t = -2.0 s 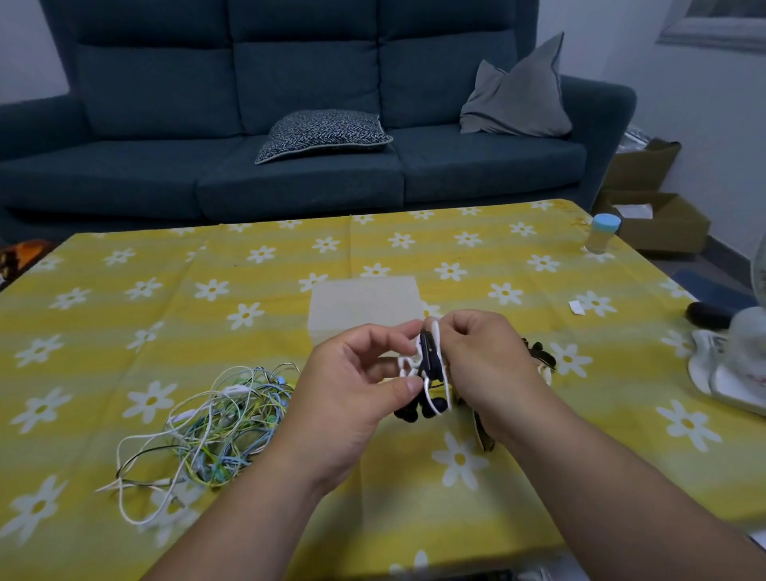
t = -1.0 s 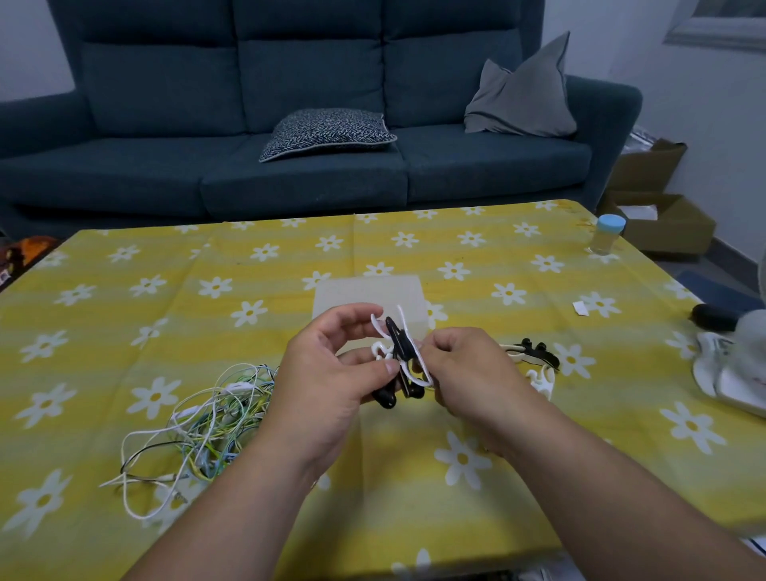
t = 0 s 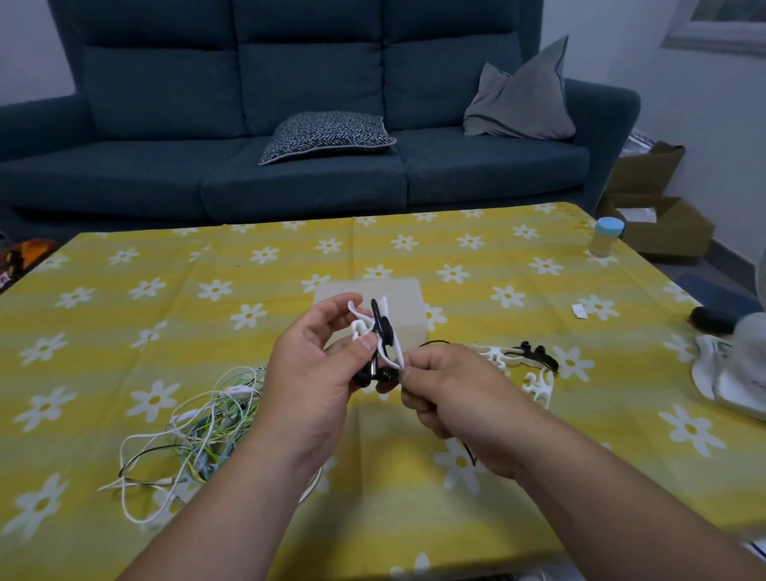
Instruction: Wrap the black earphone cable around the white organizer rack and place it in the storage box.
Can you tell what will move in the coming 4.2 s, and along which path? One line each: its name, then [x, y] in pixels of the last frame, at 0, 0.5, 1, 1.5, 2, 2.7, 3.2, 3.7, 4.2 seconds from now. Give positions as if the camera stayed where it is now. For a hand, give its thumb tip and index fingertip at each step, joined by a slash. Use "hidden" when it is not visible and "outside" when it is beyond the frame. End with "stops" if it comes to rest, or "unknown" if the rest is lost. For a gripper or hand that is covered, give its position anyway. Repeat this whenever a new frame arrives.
white organizer rack: [378, 337] [374, 333] [383, 330] [377, 333] [375, 335] [397, 350] [381, 346] [411, 353] [367, 338]
black earphones: [382, 340] [378, 338] [387, 333] [384, 333] [382, 338] [402, 349] [388, 348] [414, 351] [373, 340]
left hand: [373, 339]/[370, 297] [371, 339]/[370, 293] [379, 337]/[371, 295] [375, 334]/[361, 296] [373, 337]/[360, 309] [398, 353]/[389, 320] [379, 347]/[369, 321] [413, 363]/[403, 321] [362, 337]/[352, 316]
right hand: [399, 377]/[387, 396] [376, 365]/[398, 393] [377, 368]/[397, 391] [372, 367]/[400, 391] [383, 383]/[385, 408] [408, 363]/[413, 391] [379, 375]/[386, 403] [424, 340]/[437, 365] [376, 383]/[369, 413]

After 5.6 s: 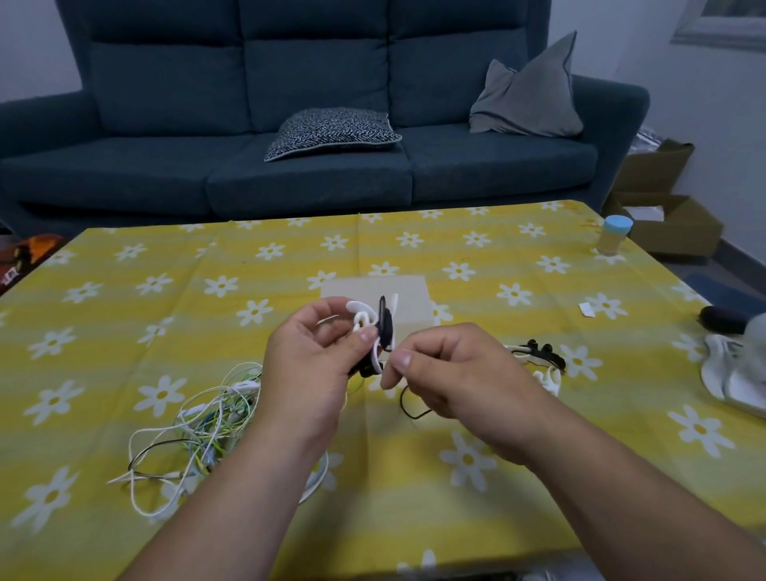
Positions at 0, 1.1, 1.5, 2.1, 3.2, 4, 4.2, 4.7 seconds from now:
white organizer rack: [377, 332] [369, 323] [381, 336] [398, 357] [359, 329] [417, 362] [405, 350] [399, 346]
black earphones: [383, 333] [374, 320] [390, 337] [408, 355] [366, 332] [421, 362] [409, 348] [402, 342]
left hand: [373, 330]/[360, 306] [366, 320]/[355, 295] [379, 339]/[368, 311] [396, 357]/[391, 313] [355, 327]/[349, 291] [409, 369]/[414, 325] [398, 352]/[396, 308] [391, 344]/[394, 308]
right hand: [388, 353]/[388, 389] [395, 354]/[387, 384] [400, 348]/[398, 381] [426, 320]/[432, 336] [373, 411]/[376, 410] [444, 315]/[448, 333] [420, 344]/[419, 379] [413, 359]/[412, 396]

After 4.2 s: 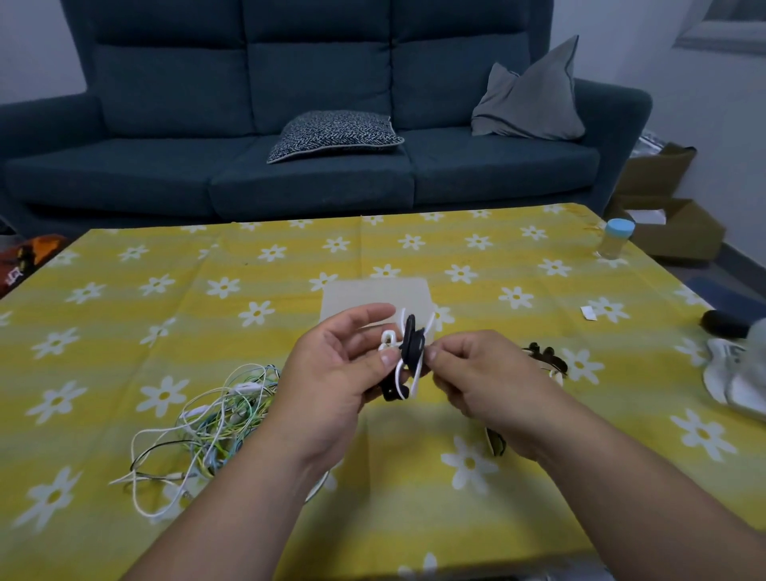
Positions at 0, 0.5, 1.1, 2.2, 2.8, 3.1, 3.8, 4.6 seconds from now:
white organizer rack: [407, 352] [400, 348] [389, 341] [394, 347] [368, 338] [381, 342] [410, 377] [410, 346]
black earphones: [410, 351] [404, 345] [396, 345] [400, 343] [374, 341] [387, 343] [420, 388] [418, 357]
left hand: [400, 354]/[398, 311] [393, 347]/[396, 311] [382, 345]/[385, 315] [386, 344]/[388, 320] [361, 334]/[364, 312] [372, 340]/[375, 317] [404, 382]/[419, 348] [401, 351]/[417, 337]
right hand: [422, 347]/[421, 382] [415, 361]/[413, 399] [384, 389]/[400, 413] [391, 381]/[386, 415] [390, 393]/[380, 419] [365, 409]/[378, 448] [426, 353]/[427, 364] [441, 325]/[444, 338]

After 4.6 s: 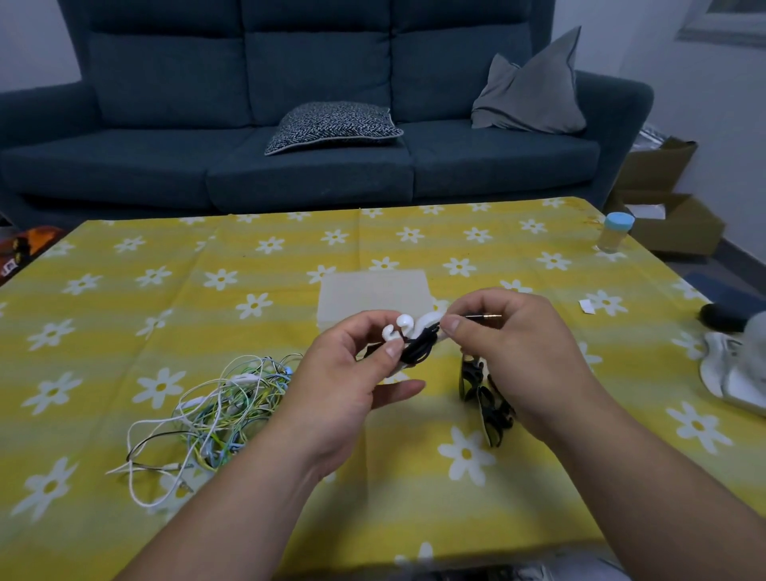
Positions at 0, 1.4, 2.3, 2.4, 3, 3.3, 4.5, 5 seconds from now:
white organizer rack: [408, 337] [398, 344] [404, 316] [402, 320] [395, 348] [395, 353] [410, 335] [408, 332]
black earphones: [415, 347] [386, 345] [398, 328] [404, 330] [396, 354] [395, 357] [414, 336] [415, 331]
translucent storage box with hinged lid: [373, 300] [373, 300] [373, 300] [373, 300] [373, 300] [373, 300] [383, 297] [392, 297]
left hand: [399, 342]/[414, 328] [405, 350]/[412, 325] [403, 336]/[399, 316] [393, 330]/[390, 321] [376, 348]/[365, 337] [376, 350]/[372, 330] [346, 320]/[362, 301] [380, 288]/[378, 272]
right hand: [439, 316]/[441, 329] [413, 337]/[385, 327] [418, 334]/[414, 300] [420, 335]/[410, 302] [409, 350]/[400, 323] [409, 358]/[396, 319] [400, 353]/[391, 332] [401, 344]/[390, 331]

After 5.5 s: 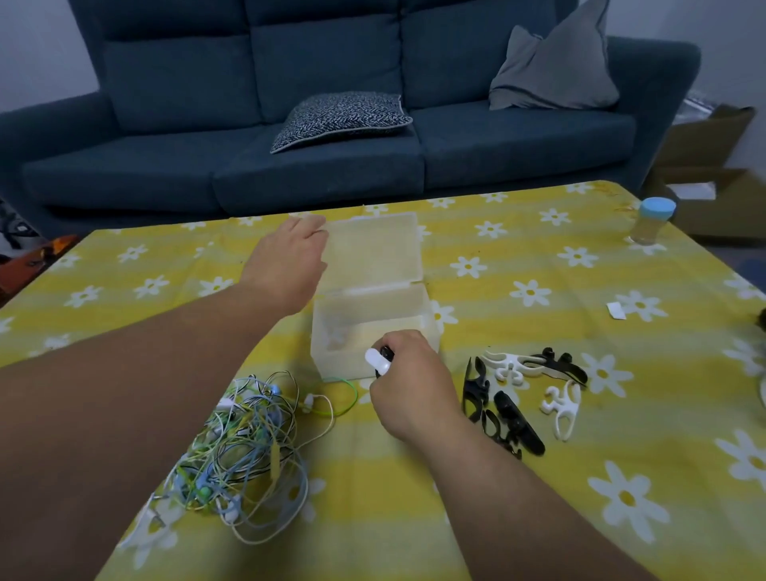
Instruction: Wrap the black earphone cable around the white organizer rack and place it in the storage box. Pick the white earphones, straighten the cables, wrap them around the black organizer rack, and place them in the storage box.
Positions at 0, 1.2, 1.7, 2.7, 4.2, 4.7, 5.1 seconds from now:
white organizer rack: [378, 361] [348, 308] [332, 340] [318, 342] stops
black earphones: [385, 356] [354, 322] [338, 344] [310, 350] stops
translucent storage box with hinged lid: [372, 294] [338, 298] stops
white earphones: [251, 443] [251, 443] [230, 422] [228, 393] [219, 374] [208, 375] [239, 354]
left hand: [320, 259]/[322, 232] [216, 327]/[216, 321] [193, 327]/[197, 323] [213, 354]/[217, 342] [172, 318]/[148, 360] [32, 331]/outside [208, 334]/[215, 328]
right hand: [391, 377]/[373, 351] [349, 315]/[345, 315] [336, 330]/[337, 334] [188, 408]/[182, 392] [238, 403]/[193, 394] [252, 367]/[258, 375] [212, 355]/[181, 314]

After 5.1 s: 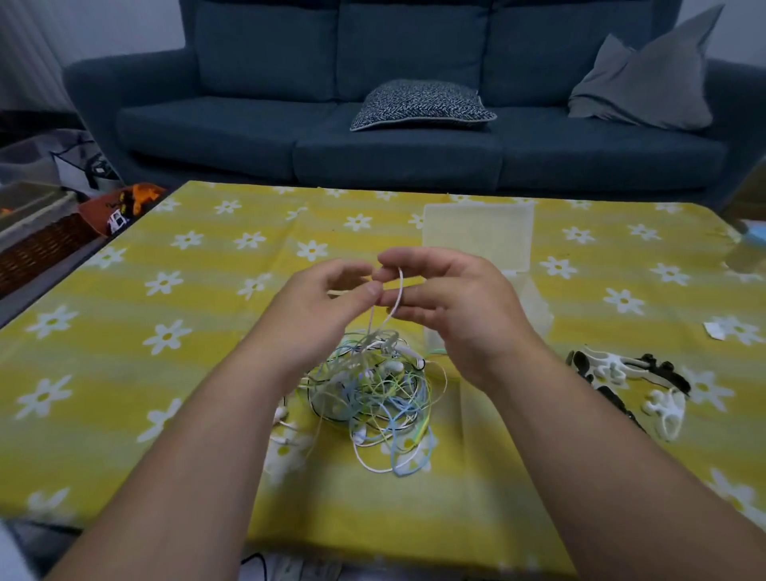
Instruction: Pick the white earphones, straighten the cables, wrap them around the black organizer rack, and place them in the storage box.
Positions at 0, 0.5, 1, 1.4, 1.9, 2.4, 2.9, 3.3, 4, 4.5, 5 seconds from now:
white earphones: [389, 309] [401, 237] [384, 254] [412, 208] [398, 237] [393, 248] [467, 288] [474, 303] [428, 305] [461, 321] [484, 353]
left hand: [383, 284]/[384, 280] [329, 255]/[334, 320] [307, 194]/[280, 261] [359, 261]/[363, 243] [350, 239]/[353, 229] [288, 261]/[268, 251] [448, 344]/[444, 346] [432, 303]/[447, 329] [543, 405]/[540, 398] [503, 354]/[544, 350] [415, 313]/[425, 330]
right hand: [398, 302]/[381, 261] [495, 235]/[469, 197] [463, 289]/[459, 334] [441, 341]/[439, 303] [397, 338]/[408, 359] [506, 253]/[489, 309] [586, 186]/[559, 236] [616, 176]/[559, 191] [486, 294]/[480, 306] [544, 323]/[530, 367] [543, 343]/[535, 350]

